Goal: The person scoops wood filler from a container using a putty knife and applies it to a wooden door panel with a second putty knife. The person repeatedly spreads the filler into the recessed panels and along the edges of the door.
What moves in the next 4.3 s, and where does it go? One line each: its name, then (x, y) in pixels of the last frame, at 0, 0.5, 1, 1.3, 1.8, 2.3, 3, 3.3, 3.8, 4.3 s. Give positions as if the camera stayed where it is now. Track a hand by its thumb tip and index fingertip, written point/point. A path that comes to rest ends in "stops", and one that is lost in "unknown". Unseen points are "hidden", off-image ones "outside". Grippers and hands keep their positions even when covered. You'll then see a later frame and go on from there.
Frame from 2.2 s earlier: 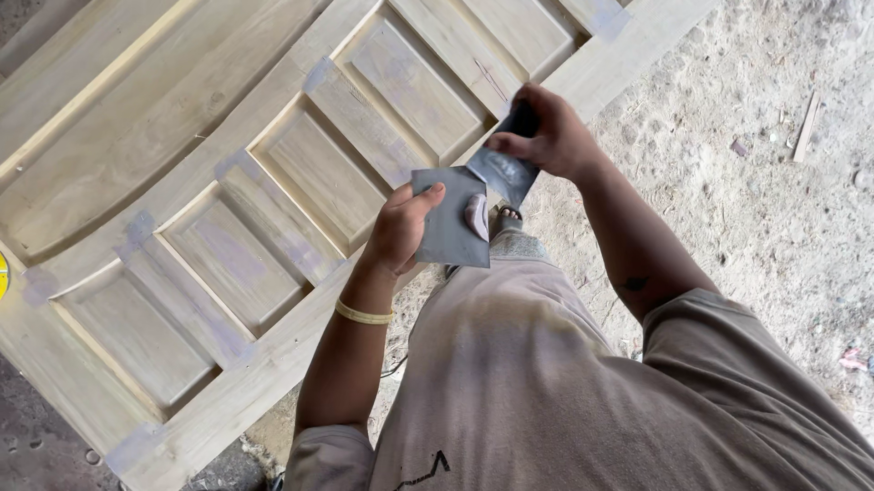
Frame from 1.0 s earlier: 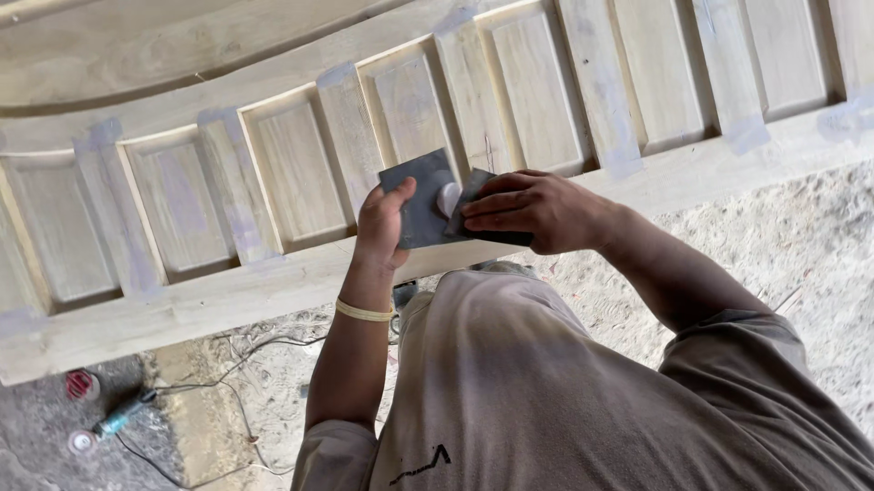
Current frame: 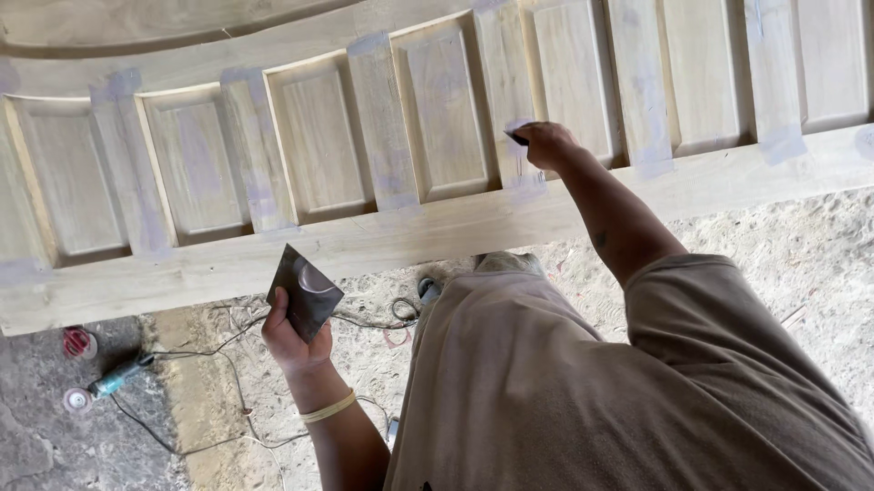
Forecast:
wide steel scraper with filler blob: (305, 292) (278, 313) (295, 310) (321, 294) (391, 263) (382, 281) (399, 309) (390, 299) (421, 210) (474, 233)
steel putty knife with black grip: (520, 135) (524, 178) (451, 211) (348, 337) (447, 267) (523, 139) (516, 122) (531, 119) (476, 210) (566, 202)
left hand: (273, 288)/(285, 262) (248, 310)/(262, 286) (269, 306)/(282, 286) (306, 293)/(326, 274) (366, 247)/(378, 236) (353, 277)/(365, 252) (372, 316)/(378, 291) (366, 303)/(373, 279) (405, 203)/(422, 187) (467, 204)/(487, 208)
right hand: (539, 149)/(515, 136) (538, 195)/(516, 180) (467, 220)/(431, 200) (363, 350)/(331, 345) (459, 294)/(434, 282) (545, 150)/(511, 146) (539, 129)/(515, 142) (547, 121)/(517, 136) (489, 231)/(470, 211) (582, 188)/(595, 170)

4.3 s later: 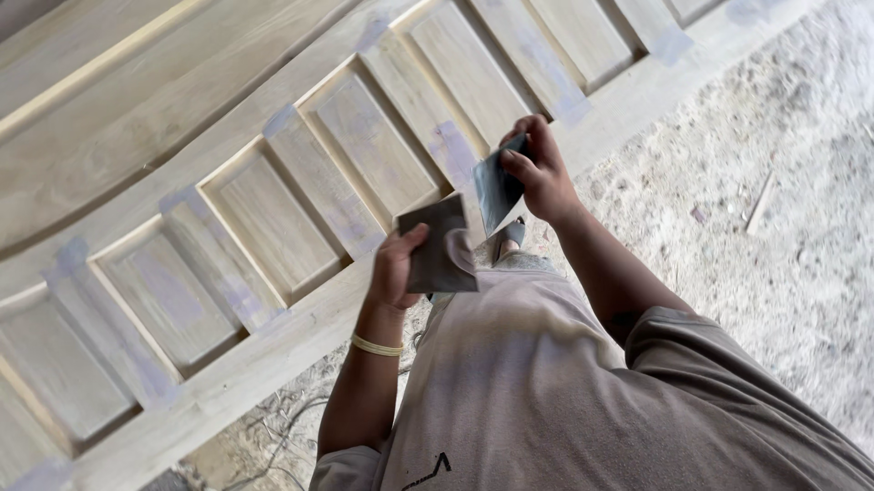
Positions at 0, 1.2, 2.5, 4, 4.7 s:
wide steel scraper with filler blob: (438, 245) (575, 132) (505, 91) (564, 135) (551, 122)
steel putty knife with black grip: (501, 181) (686, 98) outside outside outside
left hand: (419, 224)/(439, 218) (550, 122)/(569, 114) (486, 79)/(484, 66) (547, 129)/(524, 127) (540, 117)/(523, 112)
right hand: (508, 163)/(513, 143) (683, 118)/(702, 103) outside outside outside

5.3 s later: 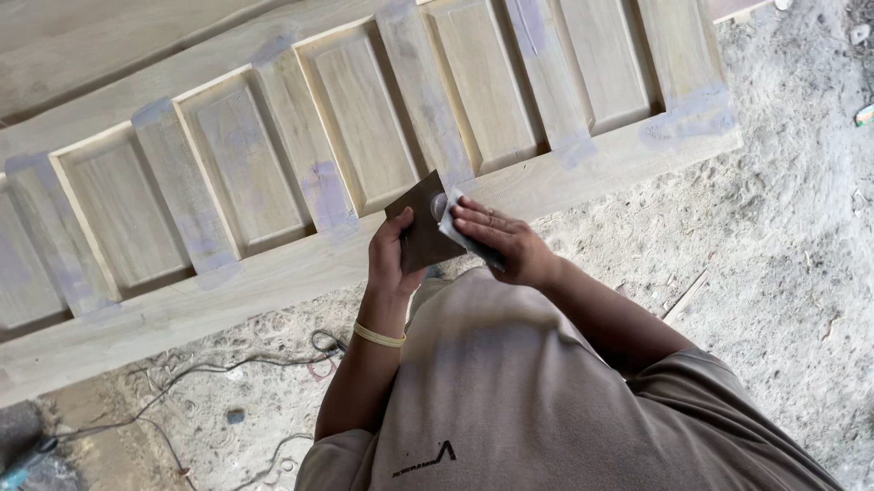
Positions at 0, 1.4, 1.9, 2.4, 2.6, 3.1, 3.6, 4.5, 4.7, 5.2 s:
wide steel scraper with filler blob: (423, 222) (281, 280) (229, 342) (243, 334) (248, 325) (402, 208) (471, 196) (411, 199) (402, 199) (369, 223)
steel putty knife with black grip: (467, 230) (508, 167) (496, 151) (532, 146) (532, 153) (449, 235) (530, 218) (563, 154) (569, 152) (586, 135)
left hand: (405, 210)/(423, 199) (254, 274)/(262, 251) (193, 337)/(206, 309) (214, 328)/(224, 301) (219, 320)/(228, 294) (388, 200)/(409, 190) (461, 170)/(471, 175) (390, 183)/(392, 165) (381, 186)/(383, 168) (347, 211)/(355, 192)
right hand: (475, 242)/(456, 219) (526, 160)/(519, 158) (510, 125)/(503, 131) (545, 130)/(538, 128) (539, 144)/(533, 143) (456, 257)/(445, 235) (537, 244)/(525, 224) (572, 162)/(559, 145) (576, 165)/(561, 156) (585, 145)/(584, 141)

